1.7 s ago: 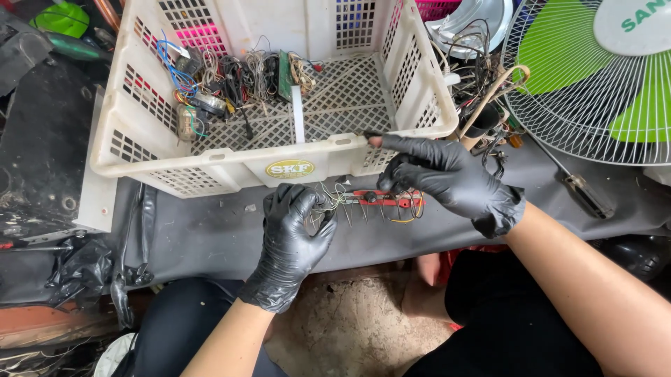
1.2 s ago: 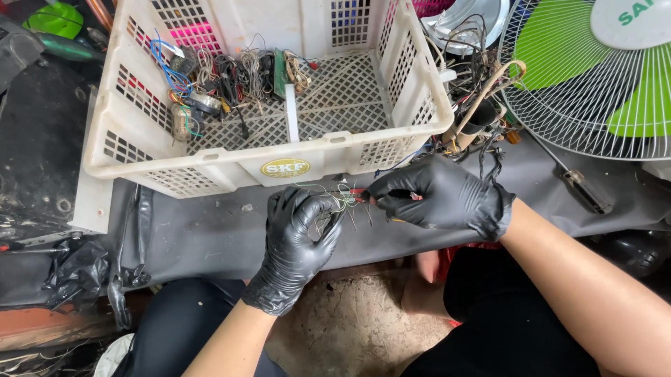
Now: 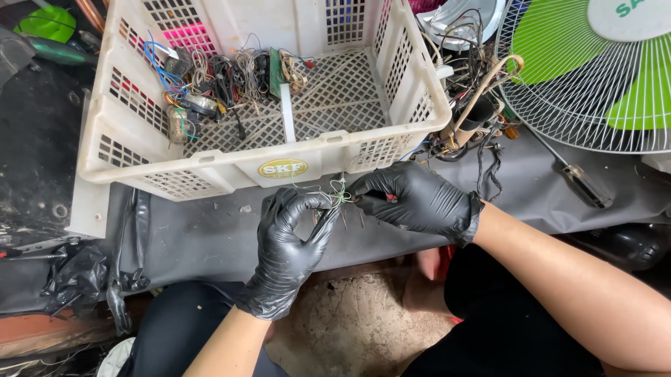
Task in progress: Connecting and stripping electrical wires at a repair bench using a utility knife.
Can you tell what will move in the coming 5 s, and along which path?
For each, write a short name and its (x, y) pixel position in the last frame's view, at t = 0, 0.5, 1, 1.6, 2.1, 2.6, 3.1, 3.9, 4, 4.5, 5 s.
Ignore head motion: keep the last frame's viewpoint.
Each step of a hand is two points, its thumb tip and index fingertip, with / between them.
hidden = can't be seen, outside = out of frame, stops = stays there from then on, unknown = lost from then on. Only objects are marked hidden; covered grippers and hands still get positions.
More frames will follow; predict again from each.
thin pale green wire: (337, 195) (332, 197) (335, 195) (335, 190) (324, 199) (344, 190) stops
left hand: (335, 206)/(328, 206) (337, 205)/(338, 205) (342, 204)/(341, 210) (348, 208)/(339, 199) (328, 211)/(331, 207) (327, 202)/(325, 201) (332, 201)/(330, 203) (332, 208)/(330, 209) (326, 205)/(325, 205) (328, 207)/(327, 206) (327, 201)/(327, 200)
right hand: (354, 201)/(347, 192) (346, 193)/(339, 189) (352, 195)/(351, 193) (360, 187)/(352, 186) (340, 209)/(341, 199) (354, 185)/(353, 178) (350, 178)/(348, 179) (358, 174)/(362, 186) (354, 176)/(359, 187) (350, 184)/(355, 193) (353, 185)/(358, 187)

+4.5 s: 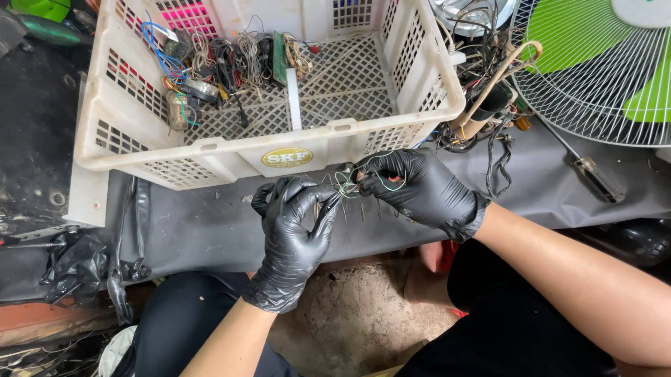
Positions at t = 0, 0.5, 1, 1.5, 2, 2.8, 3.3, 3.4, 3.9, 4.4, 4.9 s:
thin pale green wire: (352, 182) (352, 182) (342, 180) (351, 186) (344, 182) (326, 179) (346, 186) (351, 190) (363, 203) (355, 189) (364, 198)
stretched metal wire coil: (369, 206) (368, 203) (361, 204) (364, 208) (364, 207) (377, 202) (377, 204) (377, 204) (384, 208) (372, 205) (380, 203)
left hand: (335, 198)/(334, 197) (335, 192)/(335, 191) (331, 189)/(327, 185) (340, 195)/(339, 194) (336, 193)/(333, 191) (333, 190)/(341, 194) (345, 199)/(352, 200) (347, 202)/(353, 203) (351, 204)/(357, 205) (342, 195)/(349, 193) (343, 204)/(351, 204)
right hand: (359, 174)/(364, 184) (362, 176)/(368, 178) (356, 184)/(358, 176) (362, 171)/(355, 170) (350, 180)/(345, 181) (380, 156)/(377, 160) (359, 176)/(355, 179) (362, 183)/(360, 178) (365, 199)/(359, 190) (353, 177)/(361, 174) (369, 190)/(364, 189)

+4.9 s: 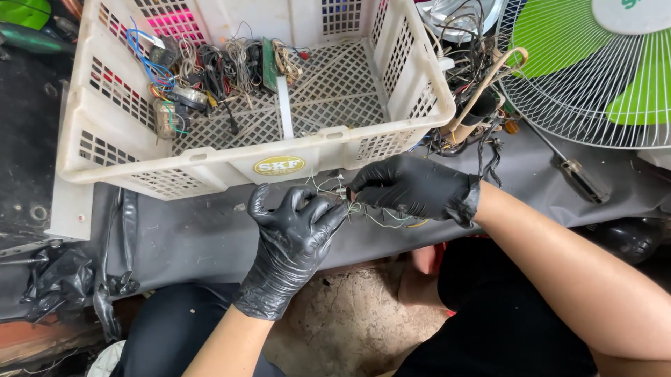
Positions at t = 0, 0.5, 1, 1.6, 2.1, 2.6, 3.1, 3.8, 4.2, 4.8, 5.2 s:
thin pale green wire: (356, 207) (337, 196) (330, 191) (339, 186) (338, 187) (342, 193) (340, 201) (322, 196) (338, 198) (331, 198) (324, 206)
stretched metal wire coil: (373, 213) (348, 212) (345, 211) (360, 210) (362, 217) (379, 212) (384, 220) (366, 220) (352, 241) (358, 232) (350, 216)
left hand: (336, 214)/(344, 214) (329, 206)/(326, 204) (321, 203)/(317, 197) (328, 201)/(324, 199) (330, 199)/(326, 196) (330, 208)/(329, 207) (326, 220)/(326, 217) (319, 202)/(309, 200) (335, 205)/(330, 202) (337, 211)/(332, 190) (317, 203)/(312, 182)
right hand: (362, 199)/(356, 198) (355, 214)/(356, 206) (342, 196)/(342, 197) (351, 191)/(353, 202) (367, 203)/(369, 206) (385, 155)/(383, 163) (472, 79)/(467, 86) (398, 154)/(391, 113) (341, 222)/(332, 219) (358, 193)/(369, 203) (369, 182)/(364, 184)

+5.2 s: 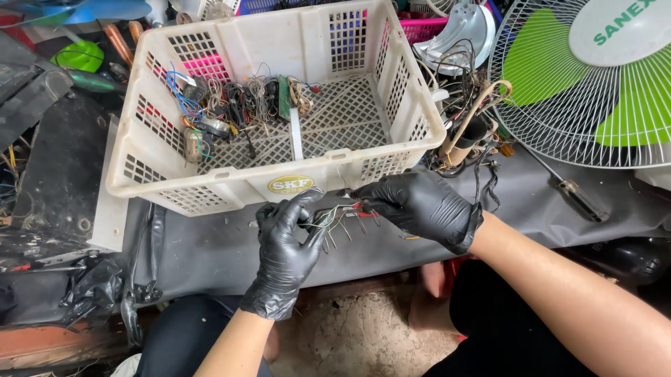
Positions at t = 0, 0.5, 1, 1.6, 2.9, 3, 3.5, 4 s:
thin pale green wire: (328, 218) (311, 213) (322, 216) (333, 215) (342, 222) (343, 223) (329, 233) (320, 223)
stretched metal wire coil: (351, 227) (353, 220) (359, 214) (358, 212) (362, 219) (368, 222) (369, 230) (386, 222)
left hand: (323, 216)/(318, 197) (306, 214)/(302, 179) (307, 212)/(310, 211) (320, 232)/(310, 212) (320, 236)/(315, 238) (307, 241)/(305, 234) (296, 250)/(295, 254) (258, 237)/(258, 240)
right hand: (367, 196)/(363, 198) (395, 200)/(383, 198) (422, 178)/(408, 176) (399, 191)/(391, 186) (405, 210)/(420, 207) (409, 206)/(422, 203) (424, 214)/(430, 211) (435, 204)/(452, 206)

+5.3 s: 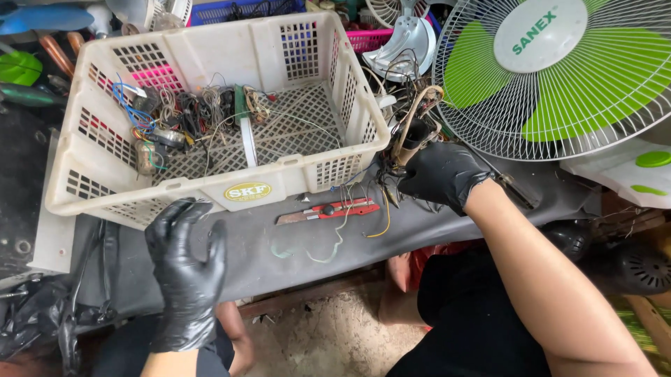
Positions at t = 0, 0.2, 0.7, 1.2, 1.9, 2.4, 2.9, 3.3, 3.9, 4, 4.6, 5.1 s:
thin pale green wire: (338, 225) (350, 237) (312, 214) (310, 239) (197, 226) (82, 240) (171, 228) (197, 228) (260, 222) (267, 218) (283, 225) (271, 144)
stretched metal wire coil: (356, 196) (352, 203) (327, 205) (327, 214) (336, 209) (365, 192) (473, 73) (486, 66) (401, 71) stops
left hand: (221, 224)/(208, 209) (271, 226)/(257, 212) (314, 229)/(293, 209) (304, 235)/(302, 219) (199, 232)/(189, 224) (103, 240)/(95, 234) (165, 223)/(158, 214) (195, 219)/(190, 210) (257, 219)/(255, 211) (267, 219)/(261, 213) (286, 224)/(278, 211) (232, 223)/(220, 192)
right hand: (399, 183)/(412, 178) (392, 188)/(408, 185) (372, 192)/(388, 198) (361, 199)/(376, 203) (384, 198)/(393, 196) (409, 177)/(421, 181) (475, 111)/(471, 118) (504, 90)/(494, 96) (496, 58)/(477, 68) (478, 63)/(456, 65) (334, 142)/(324, 153) outside

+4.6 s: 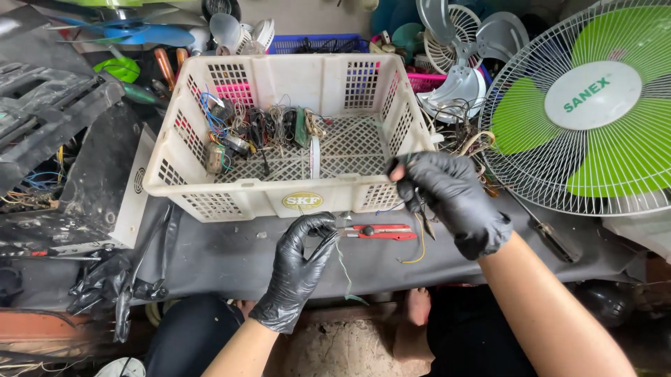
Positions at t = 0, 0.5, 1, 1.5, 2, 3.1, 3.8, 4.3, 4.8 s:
thin pale green wire: (340, 232) (343, 160) (364, 176) (390, 164) (399, 170) (342, 204) (332, 213) (331, 208) (322, 222)
left hand: (338, 234)/(333, 221) (296, 224)/(290, 195) (309, 243)/(315, 241) (291, 230)/(301, 235) (284, 220)/(291, 230) (331, 215)/(336, 220) (335, 217)/(343, 229) (334, 225)/(329, 209) (324, 215)/(318, 202)
right hand: (401, 165)/(389, 174) (486, 28)/(480, 40) (507, 34)/(495, 46) (551, 53)/(545, 61) (561, 86)/(546, 88) (390, 178)/(385, 171) (347, 200)/(348, 211) (340, 210)/(334, 211) (331, 236)/(324, 237)

